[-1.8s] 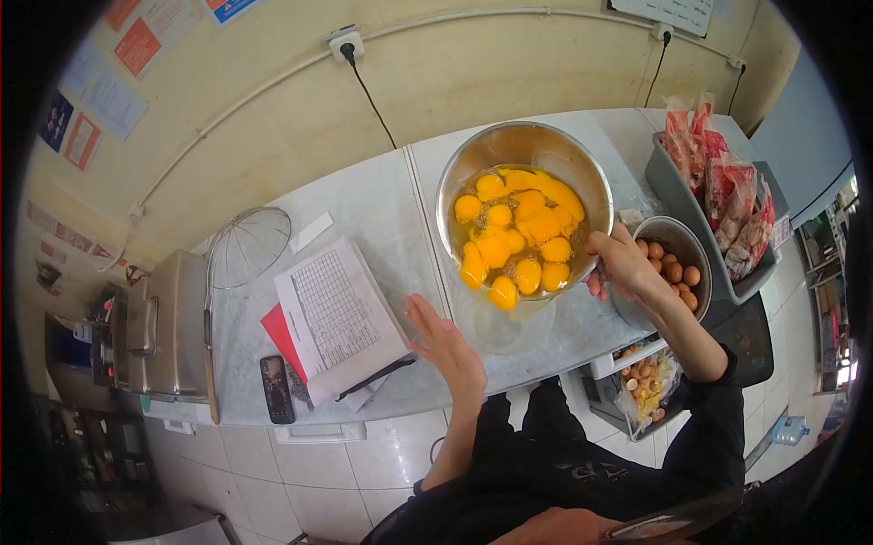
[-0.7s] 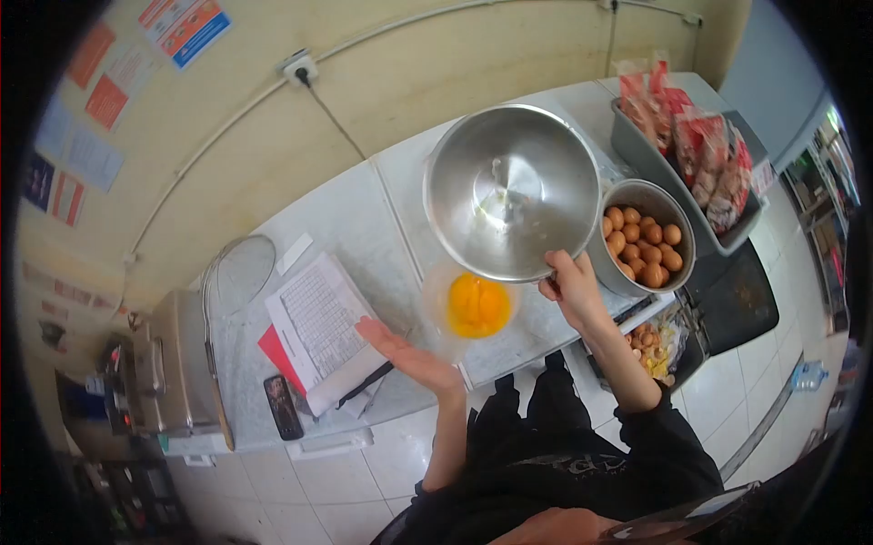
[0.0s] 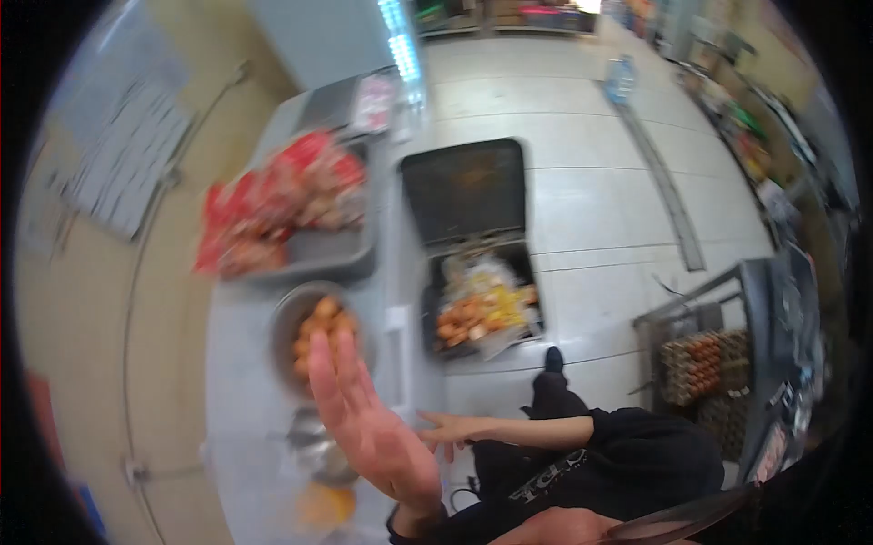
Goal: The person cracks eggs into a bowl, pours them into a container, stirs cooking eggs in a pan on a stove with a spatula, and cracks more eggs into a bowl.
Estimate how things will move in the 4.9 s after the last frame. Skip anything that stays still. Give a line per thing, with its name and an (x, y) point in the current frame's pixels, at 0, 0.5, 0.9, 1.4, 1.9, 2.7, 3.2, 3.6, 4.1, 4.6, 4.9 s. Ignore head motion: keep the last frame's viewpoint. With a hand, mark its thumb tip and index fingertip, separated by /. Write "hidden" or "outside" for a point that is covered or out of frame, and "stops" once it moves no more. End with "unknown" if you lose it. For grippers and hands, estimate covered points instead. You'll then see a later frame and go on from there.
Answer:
left hand: (376, 437)/(296, 356) (800, 75)/(748, 17) (750, 87)/(741, 77) (729, 106)/(728, 104) (743, 86)/(740, 84) (768, 89)/(768, 88) (785, 100)/(788, 105) stops
right hand: (417, 431)/(424, 414) (694, 207)/(685, 204) (725, 162)/(723, 164) (749, 150)/(750, 153) (751, 115)/(749, 115) (796, 115)/(796, 116) (795, 106)/(796, 107) (792, 104)/(793, 106) (797, 105)/(798, 107) (795, 108)/(796, 110) (799, 112)/(800, 114)

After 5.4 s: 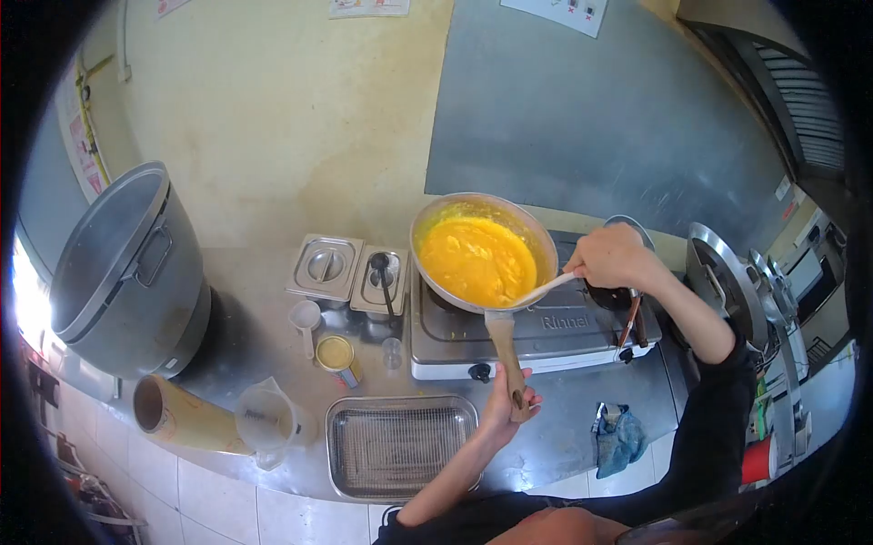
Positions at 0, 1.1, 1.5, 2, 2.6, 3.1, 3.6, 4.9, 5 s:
white spatula: (544, 289) (464, 229) (565, 263) (471, 254) (535, 288) (481, 232) (519, 289) (536, 285) (535, 264)
left hand: (499, 362)/(534, 372) (497, 362)/(520, 389) (496, 361)/(521, 380) (504, 361)/(530, 379) stops
right hand: (582, 268)/(573, 268) (496, 212)/(487, 209) (591, 247)/(584, 245) (504, 262)/(504, 260) (577, 287)/(577, 287) (516, 236)/(516, 239) (563, 290)/(562, 286) (569, 272)/(570, 272) (560, 261)/(562, 258)

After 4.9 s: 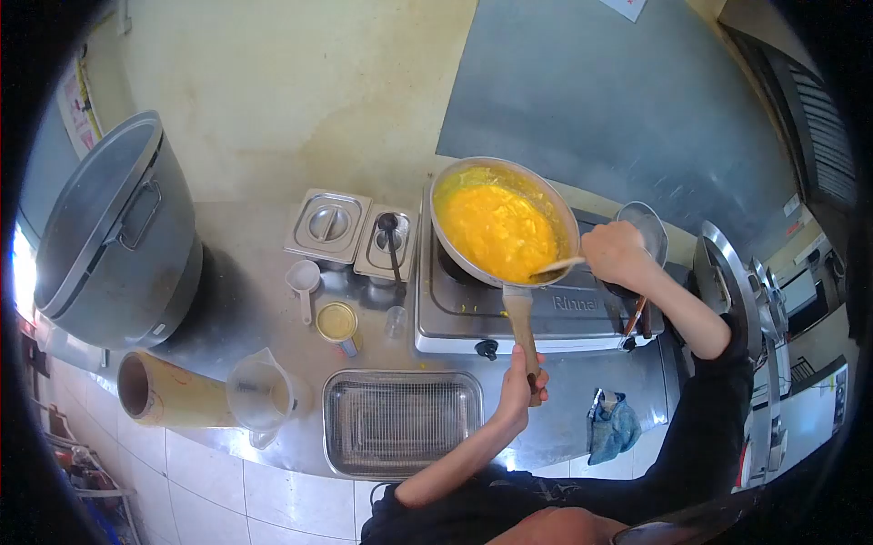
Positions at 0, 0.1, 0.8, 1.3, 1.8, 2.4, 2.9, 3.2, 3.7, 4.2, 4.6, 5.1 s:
frying pan with wooden handle: (503, 222) (503, 222) (513, 219) (525, 210) (520, 218) (514, 227) (520, 245) (498, 268) hidden hidden hidden hidden
white spatula: (561, 266) (558, 243) (577, 231) (504, 212) (530, 260) (570, 250) (515, 215) hidden hidden hidden hidden hidden
left hand: (517, 343)/(544, 360) (517, 344)/(544, 360) (518, 347)/(543, 361) (516, 342)/(537, 366) (519, 340)/(542, 359) (517, 344)/(542, 359) (511, 340)/(534, 351) (453, 474)/(454, 451) outside outside outside unknown
right hand: (597, 257)/(596, 257) (584, 243)/(586, 240) (605, 241)/(602, 242) (538, 195)/(521, 199) (570, 272)/(560, 262) (602, 246)/(606, 247) (540, 218)/(544, 220) (559, 248)/(553, 232) outside outside unknown

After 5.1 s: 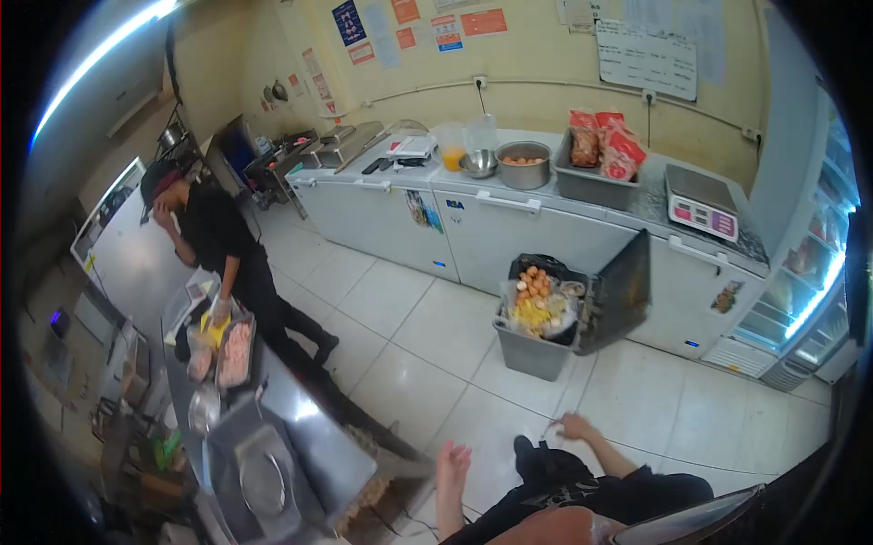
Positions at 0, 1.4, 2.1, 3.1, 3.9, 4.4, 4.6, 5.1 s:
brown egg: hidden hidden hidden (515, 166) (484, 141) (470, 162) (464, 161) (461, 164)
left hand: (450, 444)/(453, 440) (469, 150)/(471, 151) (473, 149)/(477, 140) (453, 126)/(454, 123) (478, 140)/(480, 133) (473, 163)/(469, 161) (468, 161)/(462, 161) (464, 165)/(458, 165)
right hand: (558, 435)/(552, 425) (490, 149)/(491, 144) (481, 149)/(480, 139) (512, 166)/(520, 162) (484, 139)/(487, 141) (481, 157)/(482, 153) (477, 169)/(477, 167) (472, 173)/(473, 173)

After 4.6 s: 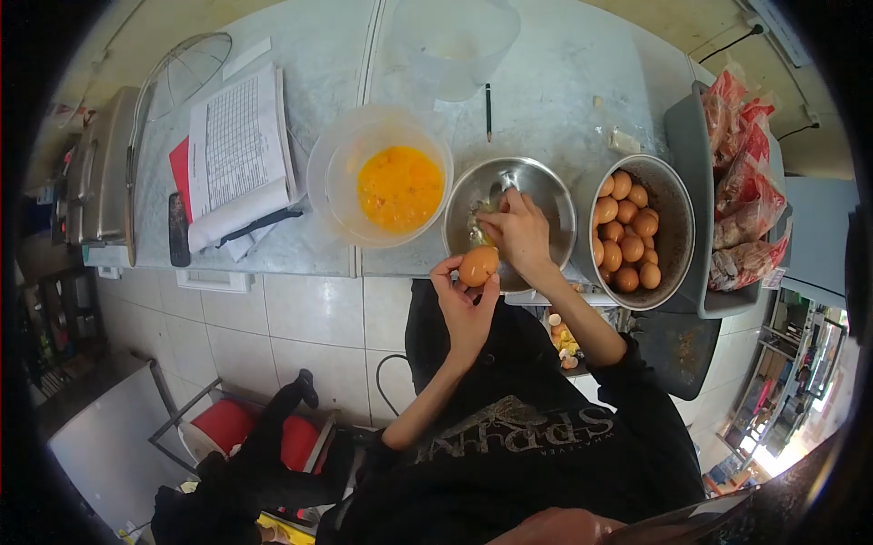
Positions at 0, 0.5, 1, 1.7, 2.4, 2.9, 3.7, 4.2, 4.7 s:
brown egg: (477, 266) (461, 263) (454, 260) (530, 239) (657, 354) hidden hidden hidden hidden
brown egg: hidden hidden hidden hidden hidden (619, 240) (553, 215) (527, 227) (649, 366)
left hand: (497, 277)/(463, 258) (478, 272)/(445, 259) (469, 268)/(439, 255) (531, 256)/(527, 217) (566, 339)/(596, 264) (532, 290)/(540, 235) (556, 241)/(563, 197) (521, 252)/(538, 212) (615, 300)/(602, 218)
right hand: (490, 226)/(486, 218) (485, 255)/(483, 246) (562, 334)/(570, 328) (543, 262)/(533, 221) (643, 380)/(666, 333) (626, 260)/(630, 236) (567, 240)/(559, 200) (543, 254)/(546, 204) (663, 348)/(694, 317)

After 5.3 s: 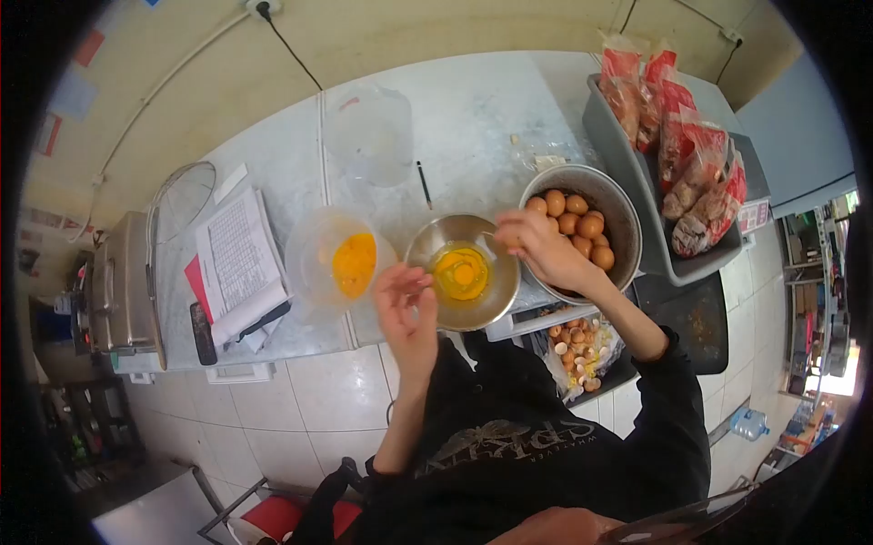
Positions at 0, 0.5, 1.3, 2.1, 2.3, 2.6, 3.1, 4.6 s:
stainless steel mixing bowl: (462, 272) (462, 272) (462, 272) (471, 326) (438, 287) (341, 173) (348, 190) (459, 257)
brown egg: (509, 236) (477, 259) (622, 338) hidden hidden hidden hidden hidden
left hand: (430, 292)/(398, 264) (480, 274)/(473, 243) (391, 347)/(332, 306) (203, 363)/(193, 351) (231, 320)/(218, 297) (237, 296)/(230, 274) (215, 326)/(214, 313) (438, 285)/(415, 274)
right hand: (514, 254)/(511, 238) (482, 270)/(466, 242) (620, 341)/(644, 320) (524, 363)/(518, 358) (515, 331)/(512, 306) (399, 227)/(399, 189) (402, 242)/(399, 192) (507, 234)/(500, 210)

